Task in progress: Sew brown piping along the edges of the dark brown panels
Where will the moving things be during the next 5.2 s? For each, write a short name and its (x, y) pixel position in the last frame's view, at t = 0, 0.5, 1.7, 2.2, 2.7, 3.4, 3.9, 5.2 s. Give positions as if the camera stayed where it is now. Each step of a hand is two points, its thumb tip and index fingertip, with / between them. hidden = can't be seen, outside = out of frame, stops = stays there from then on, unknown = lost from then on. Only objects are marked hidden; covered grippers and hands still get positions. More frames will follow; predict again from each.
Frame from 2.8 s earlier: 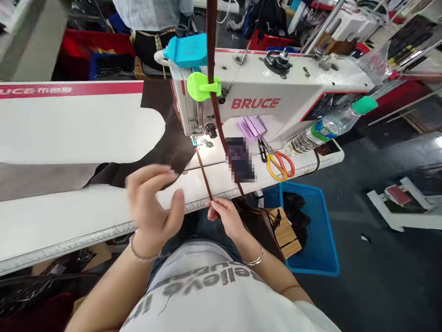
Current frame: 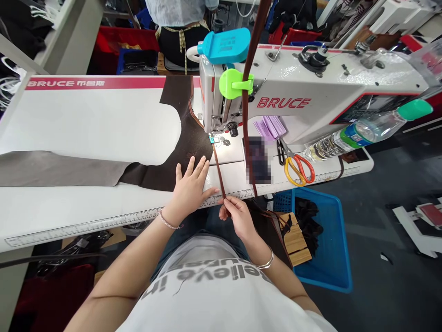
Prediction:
left hand: (218, 186)/(209, 161) (220, 186)/(212, 163) (193, 174)/(206, 168) (207, 178)/(211, 166) (211, 178)/(213, 164) (213, 180)/(213, 164) unknown

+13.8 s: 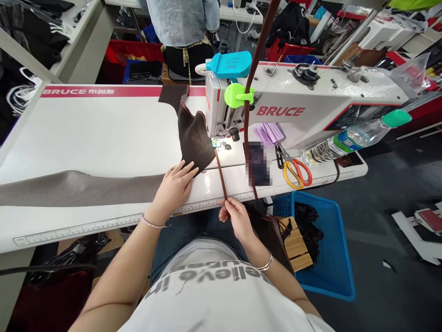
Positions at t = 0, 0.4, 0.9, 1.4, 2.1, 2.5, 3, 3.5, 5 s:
dark brown fabric panel: (193, 155) (194, 155) (194, 157) (194, 157) (195, 158) (196, 158) (197, 159) (199, 158) (213, 180)
left hand: (192, 179)/(199, 169) (194, 180)/(198, 170) (195, 181)/(199, 171) (197, 183)/(202, 173) (199, 182)/(203, 173) (199, 180)/(203, 172) (203, 181)/(208, 172) (203, 181)/(213, 174) unknown
right hand: (225, 200)/(219, 204) (225, 200)/(219, 204) (225, 200)/(219, 204) (225, 200)/(219, 204) (225, 199)/(219, 204) (225, 200)/(219, 205) (222, 201)/(216, 206) (218, 202)/(212, 204) (225, 213)/(224, 204)

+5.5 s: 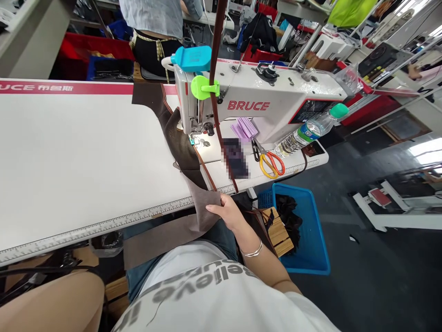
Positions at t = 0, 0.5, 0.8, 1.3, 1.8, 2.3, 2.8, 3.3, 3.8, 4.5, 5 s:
dark brown fabric panel: (193, 177) (193, 176) (189, 154) (179, 150) (177, 151) (178, 153) (178, 152) (179, 153) (179, 151) stops
brown piping strip: (208, 173) (205, 171) (203, 172) (207, 170) (198, 173) stops
right hand: (206, 207)/(204, 200) (203, 208)/(201, 202) (198, 210)/(199, 206) (213, 194)/(208, 199) (201, 199)/(197, 211) (201, 199)/(196, 211) (201, 199)/(197, 211) (200, 198)/(197, 210) (202, 197)/(199, 208) (203, 194)/(199, 204) (202, 194)/(199, 204)

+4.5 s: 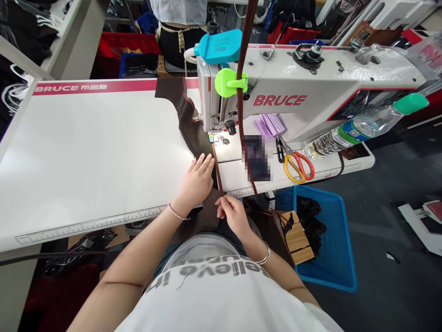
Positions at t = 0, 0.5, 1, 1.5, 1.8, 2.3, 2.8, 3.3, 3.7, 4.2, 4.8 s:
dark brown fabric panel: (198, 149) (199, 149) (204, 162) (206, 169) (206, 171) (207, 170) (205, 169) (204, 168) (199, 146) (202, 151) (201, 150)
brown piping strip: (218, 172) (217, 171) (217, 174) (219, 178) (220, 180) (221, 180) (220, 178) (221, 179) (220, 173) (218, 170) (217, 170)
left hand: (210, 175)/(216, 160) (212, 174)/(216, 158) (217, 190)/(212, 190) (214, 218)/(212, 218) (212, 231)/(212, 220) (214, 227)/(214, 211) unknown
right hand: (220, 197)/(216, 206) (220, 196)/(216, 205) (223, 203)/(220, 209) (209, 212)/(216, 217) (215, 215)/(218, 218) (214, 217)/(216, 218) (213, 218)/(219, 219) (215, 213)/(219, 211) (217, 199)/(217, 196) (221, 196)/(218, 203) (220, 196)/(216, 202)

